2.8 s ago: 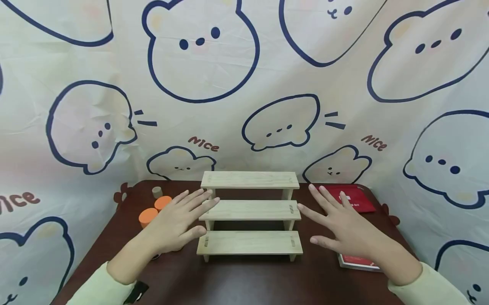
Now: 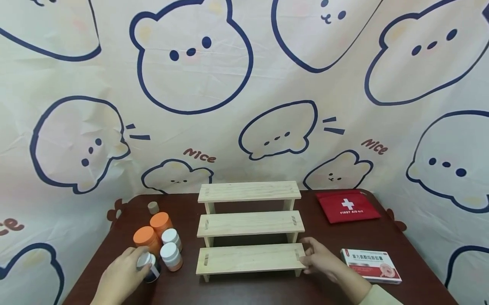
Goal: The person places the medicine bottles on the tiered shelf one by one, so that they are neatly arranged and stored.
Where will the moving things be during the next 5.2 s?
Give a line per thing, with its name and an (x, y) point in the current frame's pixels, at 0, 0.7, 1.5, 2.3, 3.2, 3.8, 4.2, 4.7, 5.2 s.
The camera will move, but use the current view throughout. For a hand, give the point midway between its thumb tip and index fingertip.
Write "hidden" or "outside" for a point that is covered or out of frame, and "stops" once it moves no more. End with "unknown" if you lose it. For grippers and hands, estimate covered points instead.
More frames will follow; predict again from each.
white bottle with dark blue label: (149, 267) (154, 265) (179, 234) (205, 192) (215, 185) (218, 183) stops
left hand: (145, 260) (151, 256) (178, 222) (202, 180) (214, 173) (217, 173) (218, 172) (208, 173) (183, 183)

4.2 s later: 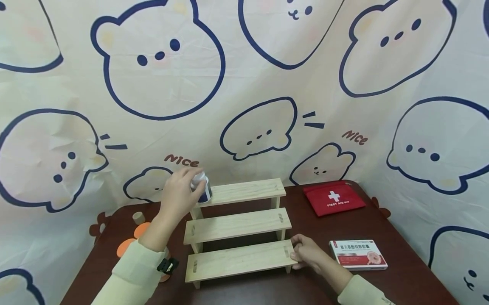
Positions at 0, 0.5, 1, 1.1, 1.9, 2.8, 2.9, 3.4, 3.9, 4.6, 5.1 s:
orange bottle: (125, 248) (125, 248) (125, 248) (125, 248) (125, 248) (116, 264) (117, 263) (120, 261) (124, 260) (128, 258) (122, 259)
left hand: (199, 176) (188, 178) (162, 190) (158, 191) (141, 213) (127, 243) (127, 246) (125, 252) (124, 249) (127, 246) (119, 246)

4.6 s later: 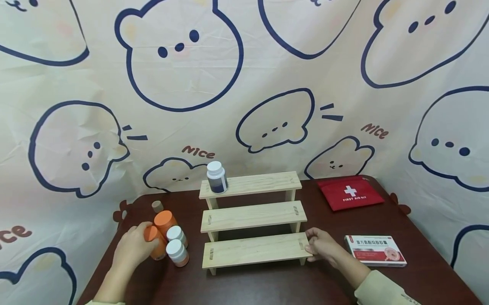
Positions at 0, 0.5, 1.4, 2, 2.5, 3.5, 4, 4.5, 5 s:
orange bottle: (156, 242) (151, 242) (162, 226) (187, 221) (206, 216) (244, 178) (254, 173) (254, 171) (253, 169)
left hand: (148, 233) (141, 232) (155, 215) (179, 209) (201, 204) (243, 167) (254, 162) (253, 158) (252, 153)

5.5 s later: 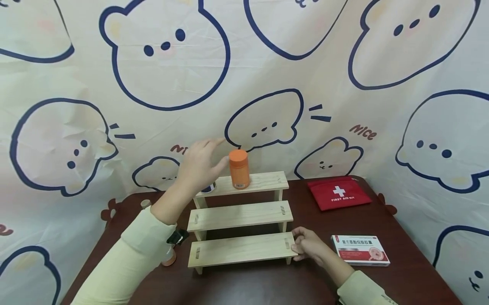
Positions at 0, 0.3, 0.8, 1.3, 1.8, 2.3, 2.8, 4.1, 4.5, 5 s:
left hand: (222, 149) (205, 150) (181, 161) (180, 178) (180, 193) (172, 208) (165, 225) (166, 247) (166, 249) (169, 243)

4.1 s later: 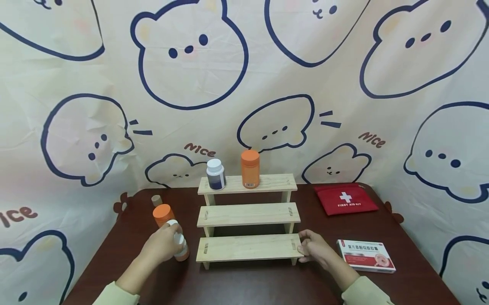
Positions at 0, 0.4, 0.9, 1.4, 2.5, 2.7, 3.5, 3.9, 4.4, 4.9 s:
small white bottle with peach label: (180, 247) (181, 248) (184, 242) (202, 236) (266, 197) (274, 191) (280, 174) stops
left hand: (177, 240) (176, 242) (180, 236) (199, 229) (263, 190) (272, 182) (280, 169) (279, 167) (276, 152) (194, 157)

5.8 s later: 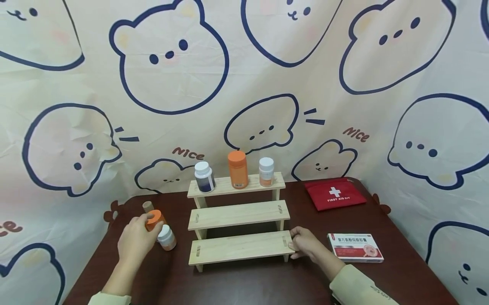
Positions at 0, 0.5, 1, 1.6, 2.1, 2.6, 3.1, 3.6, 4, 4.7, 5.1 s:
small white bottle with peach label: (167, 237) (166, 237) (173, 241) (173, 231) (181, 214) (187, 203) (199, 206) (207, 209) stops
left hand: (152, 220) (160, 230) (170, 232) (171, 224) (178, 206) (186, 195) (198, 199) (208, 202) (203, 199) (165, 193) (154, 197)

